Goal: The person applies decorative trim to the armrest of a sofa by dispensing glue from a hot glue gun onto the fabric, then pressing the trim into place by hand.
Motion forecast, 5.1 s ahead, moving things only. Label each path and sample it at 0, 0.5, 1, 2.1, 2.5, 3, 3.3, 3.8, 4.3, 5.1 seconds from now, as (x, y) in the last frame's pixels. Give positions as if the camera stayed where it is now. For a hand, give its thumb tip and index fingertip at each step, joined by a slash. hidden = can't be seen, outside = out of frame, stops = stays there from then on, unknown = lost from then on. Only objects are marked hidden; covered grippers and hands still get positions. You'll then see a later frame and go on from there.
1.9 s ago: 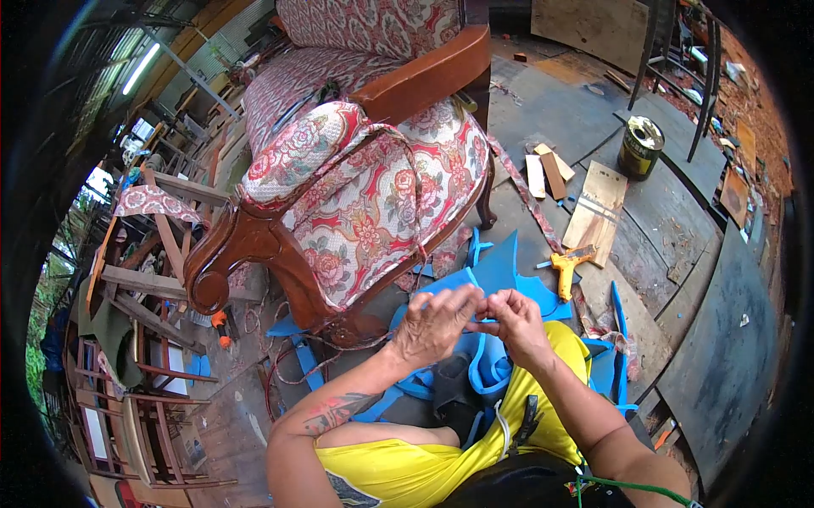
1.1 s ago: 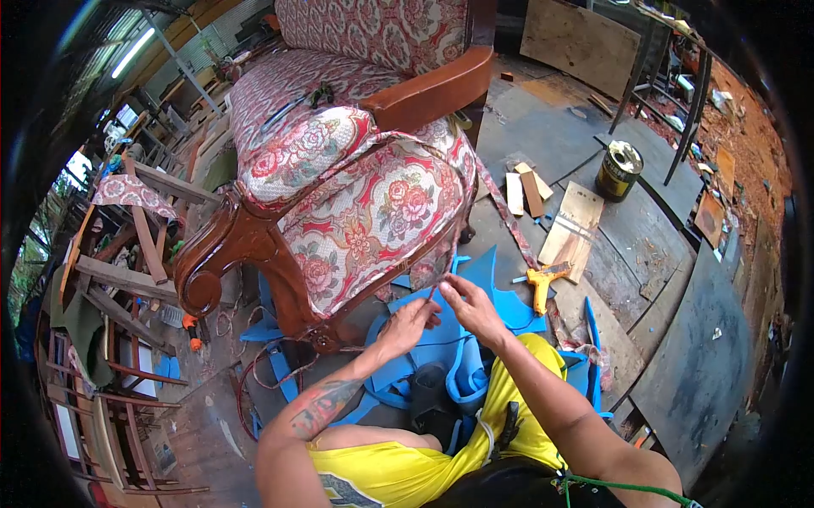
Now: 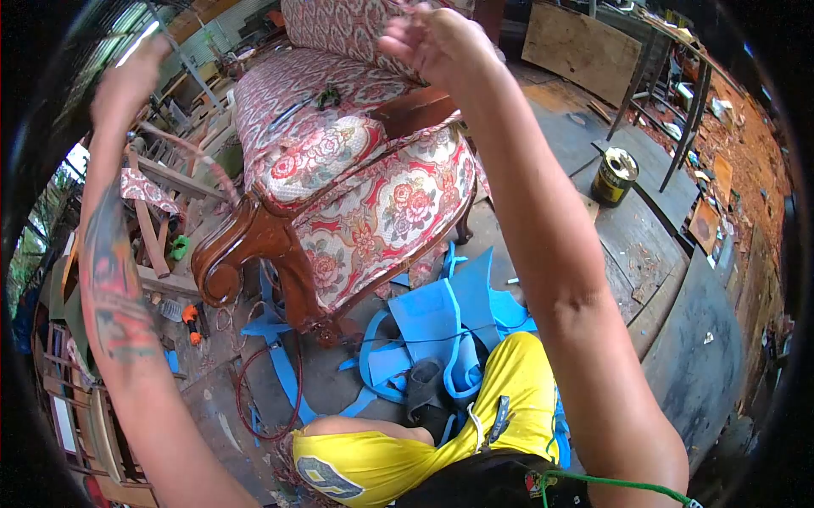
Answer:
floral fabric trim cord: (191, 150) (441, 121) (424, 131) (377, 120) (405, 91) (433, 83) (456, 91) (447, 98) (429, 116) (390, 143)
left hand: (156, 56)/(147, 38) (357, 133)/(351, 114) (377, 152)/(362, 115) (338, 117)/(346, 93) (376, 79)/(352, 96) (454, 43)/(396, 68) (473, 68)/(451, 58) (470, 65)/(422, 67) (451, 72)/(399, 61) (316, 158)/(364, 124)
right hand: outside/(400, 15) (467, 193)/(457, 203) (436, 105)/(432, 127) (411, 133)/(401, 126) (427, 121)/(424, 106) (430, 117)/(440, 105) (443, 107)/(436, 100) (419, 124)/(425, 123) (377, 150)/(373, 162) (375, 151)/(381, 162)

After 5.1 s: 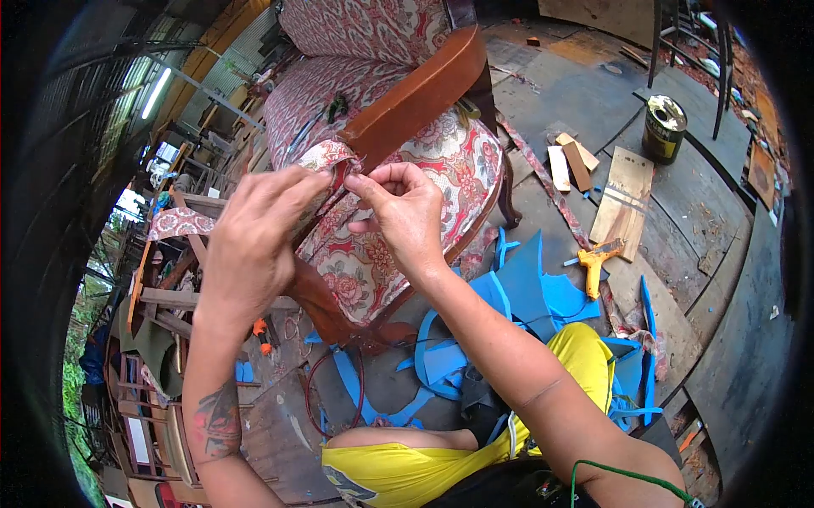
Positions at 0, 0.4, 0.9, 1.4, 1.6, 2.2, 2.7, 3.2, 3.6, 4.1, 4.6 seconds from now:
yellow hot glue gun: (594, 260) (594, 260) (594, 260) (594, 260) (594, 260) (594, 260) (594, 260) (598, 257) (625, 235) (506, 174) (474, 186)
left hand: (280, 206)/(311, 161) (324, 176)/(317, 171) (342, 198)/(341, 179) (334, 202)/(353, 166) (335, 202)/(351, 168) (317, 206)/(344, 173) (330, 218)/(362, 190) (334, 199)/(347, 173) stops
right hand: (352, 173)/(365, 181) (352, 174)/(363, 184) (356, 175)/(362, 182) (354, 182)/(359, 181) (354, 182)/(360, 181) (402, 201)/(405, 200) (650, 321)/(648, 325) (588, 274)/(604, 261) (611, 248)/(607, 238) (495, 242)/(488, 217) (451, 242)/(460, 220)

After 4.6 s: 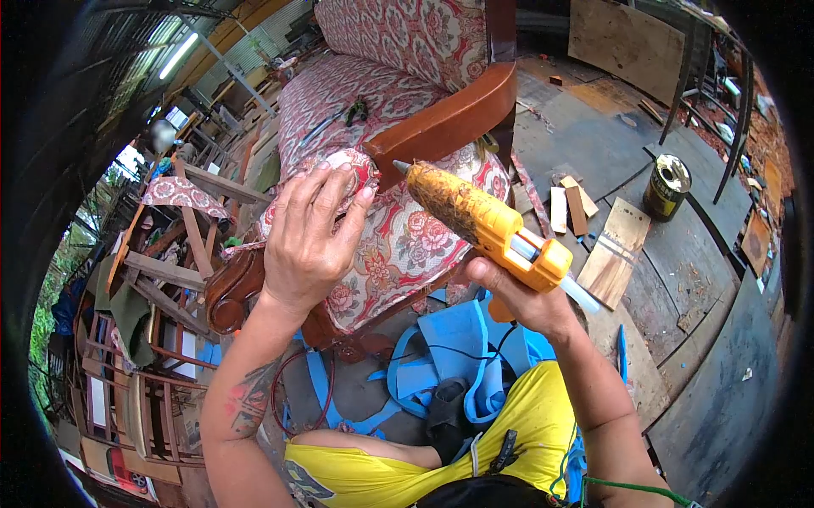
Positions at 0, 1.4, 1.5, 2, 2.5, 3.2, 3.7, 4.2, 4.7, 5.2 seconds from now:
yellow hot glue gun: (491, 226) (451, 221) (450, 220) (450, 218) (452, 214) (452, 212) (452, 212) (451, 214) stops
right hand: (458, 273)/(467, 252) (439, 253)/(435, 246) (437, 251)/(433, 249) (436, 246)/(436, 245) (442, 238)/(440, 241) (447, 230)/(446, 249) (445, 233)/(443, 245) (446, 237)/(445, 254) (445, 240)/(446, 254) (446, 244)/(444, 253)

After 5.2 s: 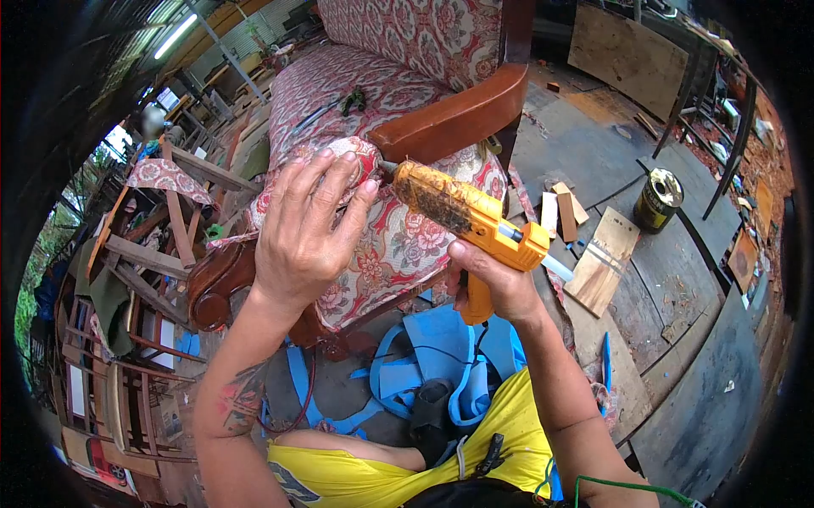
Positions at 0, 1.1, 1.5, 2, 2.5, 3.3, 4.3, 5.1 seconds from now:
yellow hot glue gun: (472, 221) (468, 226) (468, 227) (466, 229) (466, 231) (472, 261) (592, 319) (609, 322)
floral fabric trim cord: (376, 161) (377, 162) (378, 162) (378, 163) (379, 163) (379, 163) (382, 167) (386, 176)
left hand: (350, 206)/(367, 183) (349, 207)/(366, 185) (350, 206)/(367, 183) (350, 206)/(367, 184) (351, 205)/(366, 184) (350, 206)/(365, 184) (342, 204)/(367, 177) (372, 171)/(388, 148)
right hand: (450, 245)/(446, 253) (449, 250)/(446, 260) (448, 252)/(445, 263) (446, 254)/(445, 266) (445, 259)/(442, 265) (443, 286)/(460, 272) (588, 313)/(612, 309) (384, 232)/(387, 190)

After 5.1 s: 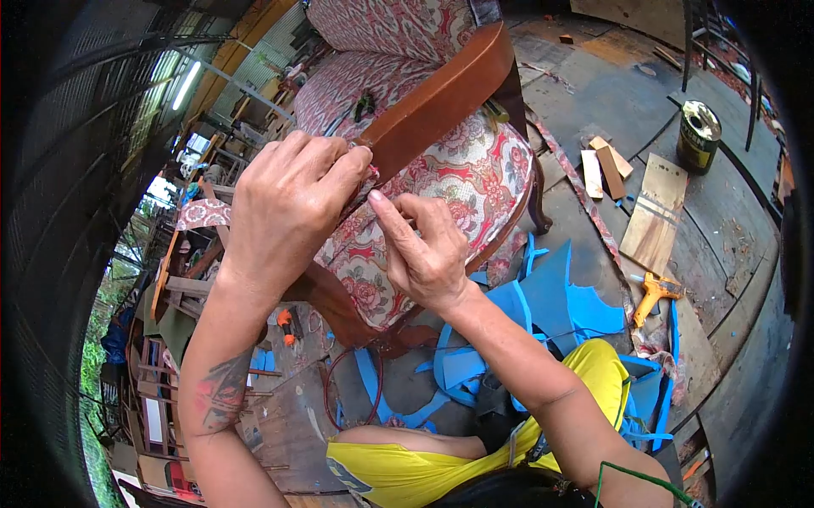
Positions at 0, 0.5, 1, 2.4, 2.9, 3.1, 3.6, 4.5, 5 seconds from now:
floral fabric trim cord: (373, 178) (370, 176) (371, 172) (367, 165) stops
left hand: (355, 177)/(359, 153) (341, 174)/(364, 145) (331, 171)/(360, 140) (332, 159)/(358, 137) (327, 158)/(353, 136) (327, 157)/(351, 137) (337, 156)/(349, 137) (337, 152)/(346, 134) (335, 147)/(345, 138)

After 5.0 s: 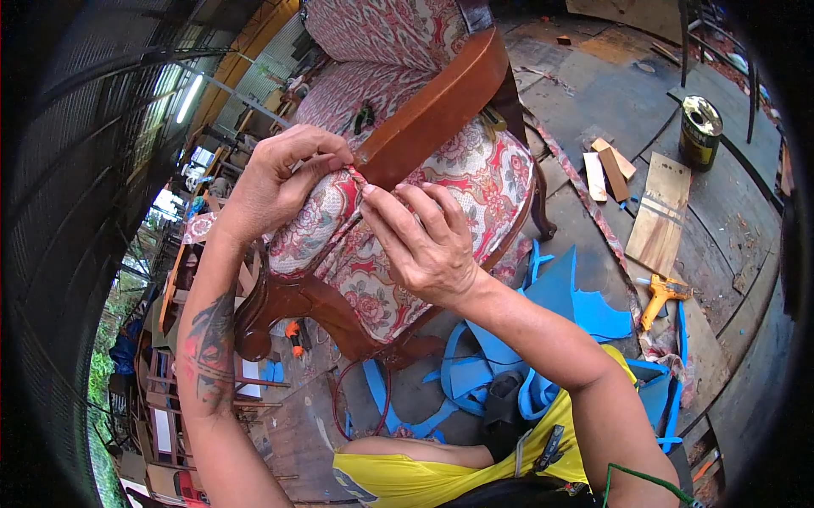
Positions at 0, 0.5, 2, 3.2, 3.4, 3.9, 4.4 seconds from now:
left hand: (330, 165)/(340, 156) (331, 175)/(343, 159) (332, 187)/(340, 164) (331, 173)/(338, 159) (332, 161)/(343, 156) (331, 161)/(338, 158) (343, 207)/(326, 170)
right hand: (393, 240)/(372, 205) (391, 238)/(372, 205) (379, 203)/(385, 200) (386, 208)/(370, 202) (383, 210)/(371, 202) (385, 212)/(371, 204) (397, 203)/(383, 202)

